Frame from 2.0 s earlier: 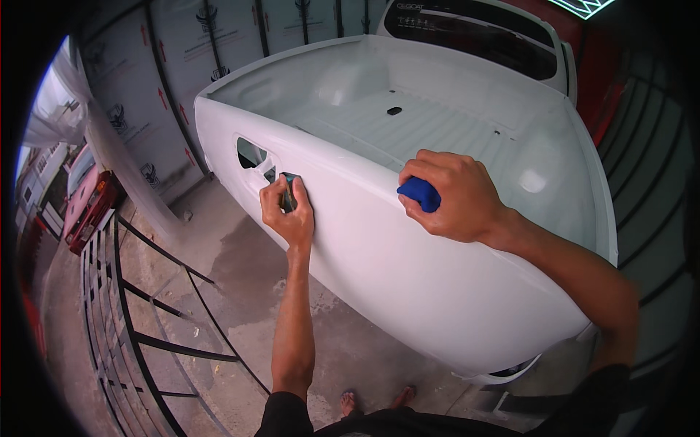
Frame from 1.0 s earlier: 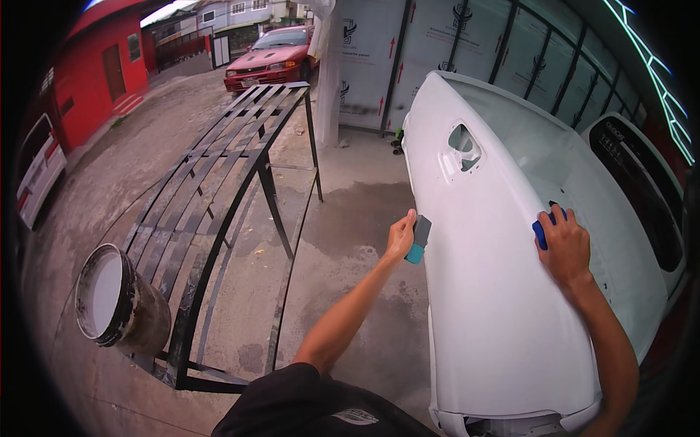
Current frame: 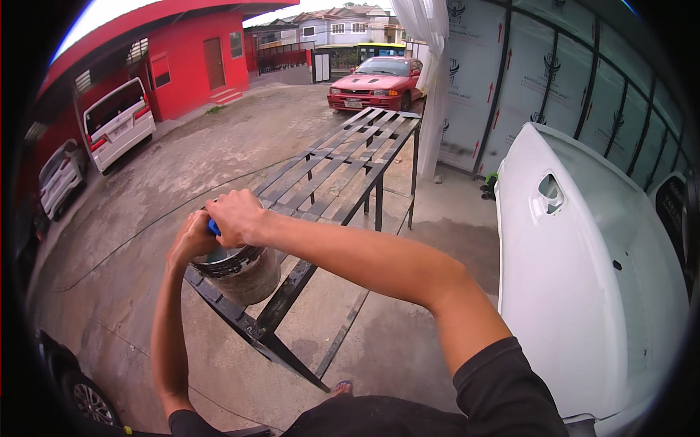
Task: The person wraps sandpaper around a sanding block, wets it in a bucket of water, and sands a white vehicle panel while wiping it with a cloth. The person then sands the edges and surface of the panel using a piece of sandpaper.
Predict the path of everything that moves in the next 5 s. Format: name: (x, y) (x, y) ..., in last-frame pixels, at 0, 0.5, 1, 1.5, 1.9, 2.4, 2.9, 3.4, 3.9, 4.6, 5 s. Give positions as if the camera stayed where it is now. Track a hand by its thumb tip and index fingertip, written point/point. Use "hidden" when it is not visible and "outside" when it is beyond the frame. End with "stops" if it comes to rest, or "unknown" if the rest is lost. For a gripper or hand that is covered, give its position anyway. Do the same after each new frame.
dark gray sandpaper: hidden hidden hidden (199, 221) (197, 213) (335, 201) (496, 184) (483, 197) (488, 215) (560, 247) (568, 260)
teal sanding block: (218, 255) (207, 261) (209, 266) (209, 246) (209, 246) (209, 246) (209, 246) hidden hidden hidden hidden
blue cloth: (213, 226) (222, 233) (223, 245) (222, 206) (365, 140) (525, 161) (519, 212) (511, 208) (532, 244) (569, 205) (581, 229)
left hand: (224, 236)/(216, 221) (214, 240)/(222, 227) (209, 248)/(213, 241) (194, 201)/(201, 204) (194, 196)/(202, 198) (337, 188)/(337, 182) (495, 183)/(488, 173) (464, 183)/(483, 199) (488, 215)/(495, 214) (560, 254)/(563, 229) (568, 267)/(571, 239)
right hand: (221, 238)/(219, 211) (234, 257)/(228, 221) (242, 258)/(240, 244) (227, 213)/(226, 200) (362, 140)/(357, 133) (522, 162)/(513, 145) (516, 215)/(508, 206) (518, 218)/(507, 206) (532, 251)/(520, 235) (563, 209)/(569, 203) (570, 238)/(578, 230)

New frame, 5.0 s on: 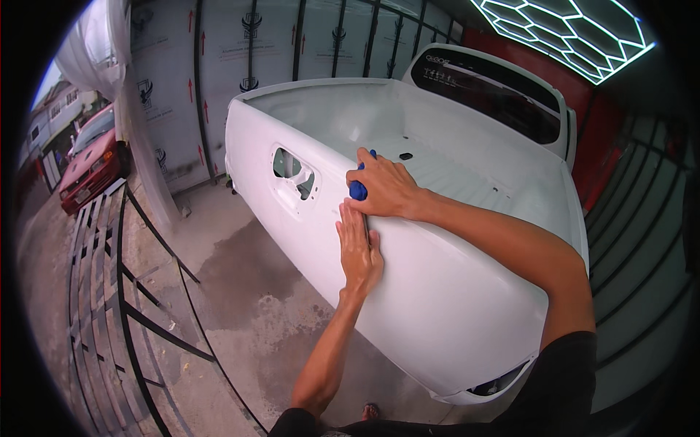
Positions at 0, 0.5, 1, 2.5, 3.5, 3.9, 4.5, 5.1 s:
dark gray sandpaper: (365, 227) (361, 224) (322, 172) (331, 173) (302, 140) (316, 149) (329, 168) (342, 192)
blue cloth: (359, 187) (403, 219) (418, 223) (405, 224) (385, 212) (387, 211) stops
left hand: (371, 232)/(353, 204) (353, 233)/(349, 201) (327, 199)/(323, 169) (335, 190)/(340, 167) (305, 150)/(305, 144) (313, 153)/(311, 148) (325, 171)/(333, 158) (335, 191)/(340, 170)
right hand: (352, 209)/(356, 190) (397, 234)/(397, 212) (407, 236)/(410, 218) (402, 232)/(405, 217) (385, 228)/(389, 211) stops

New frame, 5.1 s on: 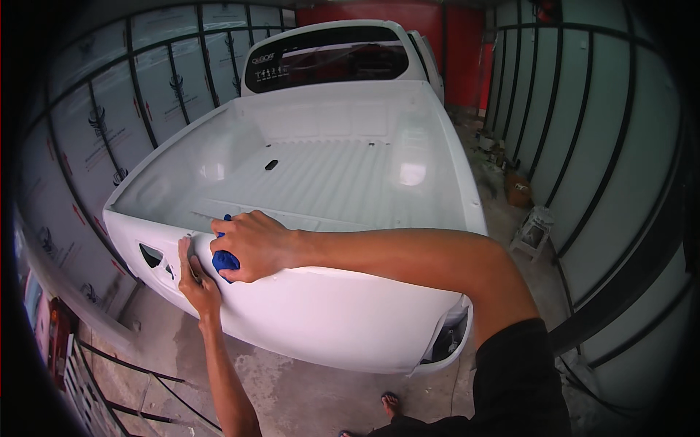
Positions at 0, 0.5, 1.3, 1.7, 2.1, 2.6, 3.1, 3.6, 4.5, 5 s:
dark gray sandpaper: (194, 258) (202, 257) (178, 263) (182, 264) (181, 269) (188, 265) (227, 298) (214, 290) (176, 264) (193, 262)
left hand: (188, 261)/(180, 241) (193, 259)/(184, 240) (181, 269)/(168, 251) (190, 273)/(177, 255) (191, 278)/(174, 261) (196, 278)/(180, 262) (227, 301)/(209, 285) (216, 295)/(197, 278) (189, 275)/(175, 261) (204, 275)/(184, 261)

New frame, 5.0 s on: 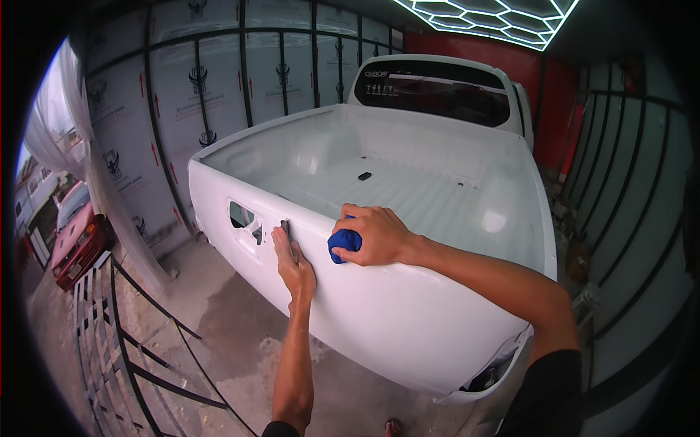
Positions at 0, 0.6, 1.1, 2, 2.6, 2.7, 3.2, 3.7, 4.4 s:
dark gray sandpaper: (287, 235) (306, 261) (277, 239) (314, 266) (313, 263) (305, 263) (275, 246) (294, 263) (299, 269)
blue cloth: (345, 243) (343, 242) (344, 243) (304, 241) (286, 228) (283, 228) (369, 230) (359, 236) (352, 234)
left hand: (293, 250)/(278, 230) (315, 266)/(291, 246) (284, 255)/(271, 237) (321, 273)/(298, 252) (316, 261)/(288, 248) (333, 273)/(302, 257) (294, 252)/(268, 241) (293, 266)/(281, 248) (298, 280)/(288, 259)
right hand: (336, 255)/(338, 240) (338, 253)/(341, 238) (339, 255)/(331, 241) (304, 245)/(300, 237) (278, 234)/(283, 227) (279, 234)/(286, 227) (351, 240)/(361, 235) (343, 239)/(353, 234) (338, 236)/(348, 234)

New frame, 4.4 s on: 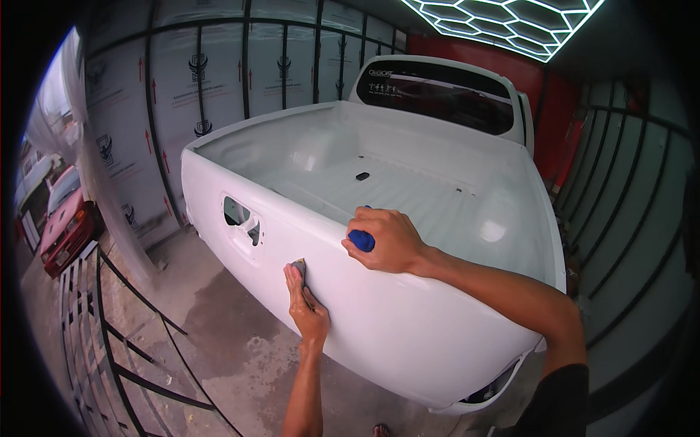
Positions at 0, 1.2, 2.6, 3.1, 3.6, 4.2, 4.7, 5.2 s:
dark gray sandpaper: (300, 272) (274, 246) (292, 259) (271, 233) (307, 263) (263, 247) (282, 272) (324, 305)
blue cloth: (362, 240) (357, 238) (354, 236) (354, 236) (361, 235) (361, 235) (359, 233) (319, 240)
left hand: (298, 284)/(289, 262) (282, 264)/(271, 245) (293, 272)/(284, 251) (277, 254)/(269, 236) (305, 272)/(294, 252) (273, 262)/(262, 248) (287, 287)/(275, 269) (325, 307)/(298, 286)
right hand: (348, 242)/(358, 241) (344, 243)/(352, 239) (344, 242)/(351, 239) (342, 242)/(350, 238) (349, 241)/(357, 237) (346, 242)/(354, 237) (345, 243)/(353, 236) (320, 269)/(328, 262)

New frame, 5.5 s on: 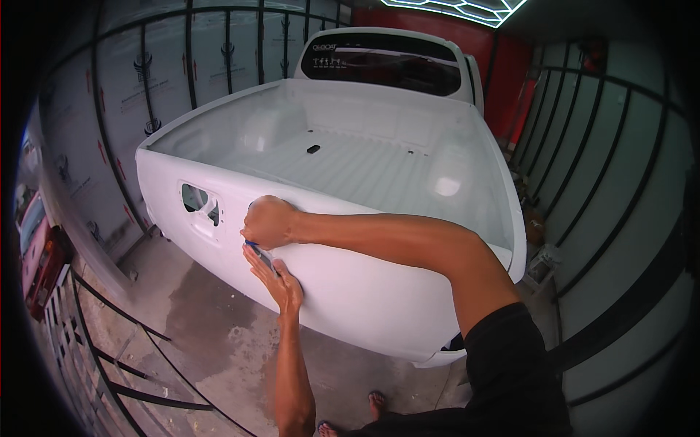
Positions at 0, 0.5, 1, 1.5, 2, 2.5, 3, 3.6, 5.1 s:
dark gray sandpaper: (262, 258) (265, 245) (233, 242) (245, 240) (283, 257) (236, 228) (237, 208) (274, 214) (265, 212)
blue cloth: (250, 240) (282, 195) (321, 187) (322, 184) (326, 185) (320, 185) (317, 183) (316, 182) (307, 184)
left hand: (272, 261)/(244, 248) (283, 257)/(255, 237) (250, 247)/(228, 235) (256, 251)/(239, 237) (275, 261)/(260, 240) (245, 240)/(235, 221) (244, 227)/(234, 205) (272, 230)/(265, 202) (264, 226)/(256, 203)
right hand: (255, 240)/(259, 234) (284, 219)/(289, 211) (303, 201)/(327, 199) (302, 198)/(325, 199) (306, 196)/(327, 195) (298, 193)/(322, 196) (296, 191)/(318, 195) (298, 190)/(313, 191) (294, 188)/(307, 192)

